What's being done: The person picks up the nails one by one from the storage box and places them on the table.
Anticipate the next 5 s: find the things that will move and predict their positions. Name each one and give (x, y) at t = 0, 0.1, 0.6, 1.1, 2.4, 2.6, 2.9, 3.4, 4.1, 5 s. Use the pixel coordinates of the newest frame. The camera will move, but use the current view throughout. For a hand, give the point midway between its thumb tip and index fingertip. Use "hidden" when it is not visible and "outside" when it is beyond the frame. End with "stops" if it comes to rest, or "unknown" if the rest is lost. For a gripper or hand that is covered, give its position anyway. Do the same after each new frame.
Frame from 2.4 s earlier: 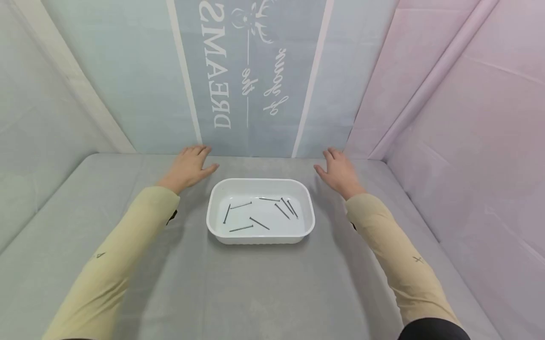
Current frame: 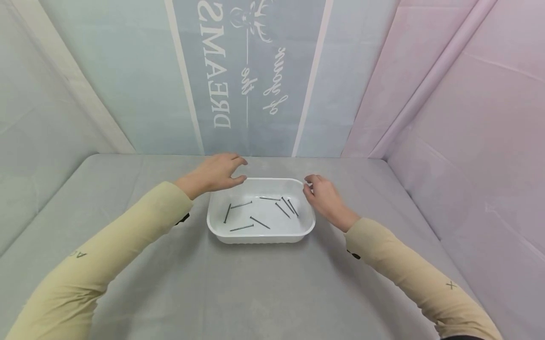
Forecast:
left hand: (248, 171) (249, 171) (256, 175) (264, 178) (286, 187) (288, 189) (293, 192) (295, 199) (293, 208) (293, 209)

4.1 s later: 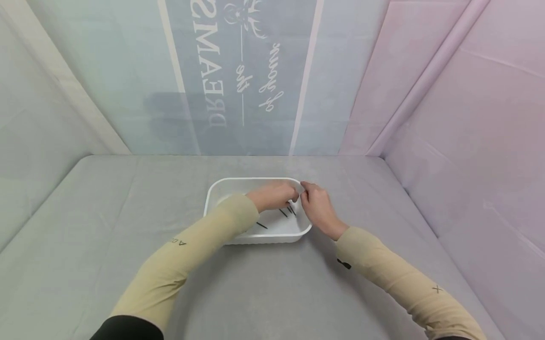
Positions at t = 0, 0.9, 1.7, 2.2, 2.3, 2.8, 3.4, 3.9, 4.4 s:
dark metal nail: (291, 209) (291, 209) (289, 206) (289, 205) (289, 204) (289, 203) (288, 201) (289, 196) (289, 191)
left hand: (293, 204) (293, 205) (290, 207) (290, 203) (289, 203) (289, 203) (287, 202) (287, 195) (285, 190)

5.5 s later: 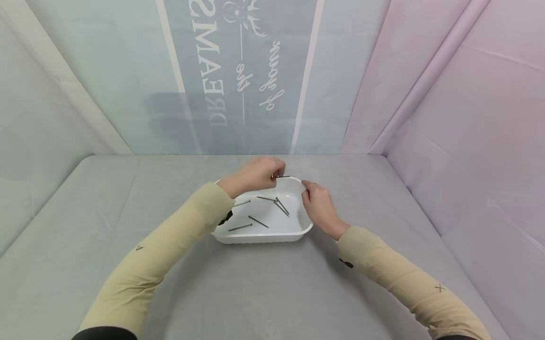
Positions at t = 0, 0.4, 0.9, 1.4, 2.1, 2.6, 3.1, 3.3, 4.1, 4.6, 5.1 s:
dark metal nail: (281, 177) (277, 174) (272, 167) (264, 162) (253, 159) (245, 158) (235, 157) (231, 158) (218, 160) (210, 165) (205, 169)
left hand: (279, 179) (277, 177) (271, 170) (262, 166) (252, 163) (244, 162) (234, 161) (231, 161) (217, 164) (210, 169) (205, 173)

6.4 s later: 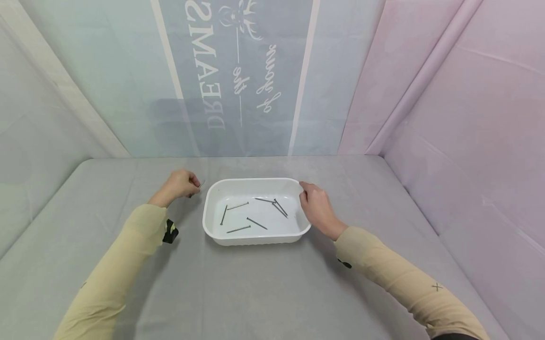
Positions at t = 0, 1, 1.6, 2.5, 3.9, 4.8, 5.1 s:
dark metal nail: (198, 187) (196, 197) stops
left hand: (199, 190) (196, 198) (196, 194) (203, 181) (223, 172) (242, 170) (247, 171)

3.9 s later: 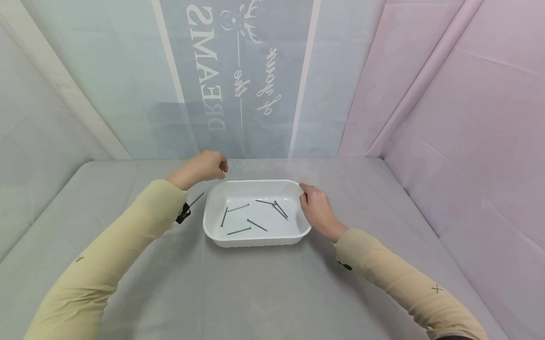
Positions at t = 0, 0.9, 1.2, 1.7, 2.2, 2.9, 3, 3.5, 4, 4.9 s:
left hand: (224, 174) (242, 172) (248, 173) (258, 176) (268, 178) (279, 184) (280, 185) (283, 191) (285, 200) (286, 209)

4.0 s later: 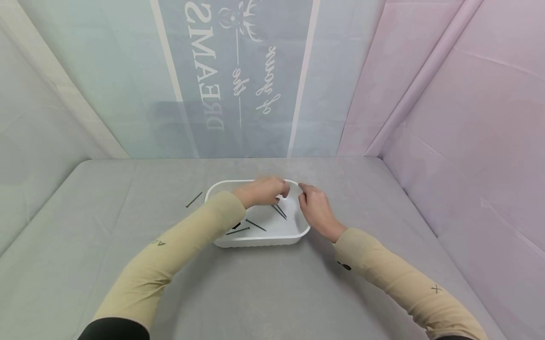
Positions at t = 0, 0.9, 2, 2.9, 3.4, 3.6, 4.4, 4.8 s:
dark metal nail: (281, 209) (281, 209) (283, 209) (282, 207) (282, 207) (281, 207) (278, 202) (275, 198)

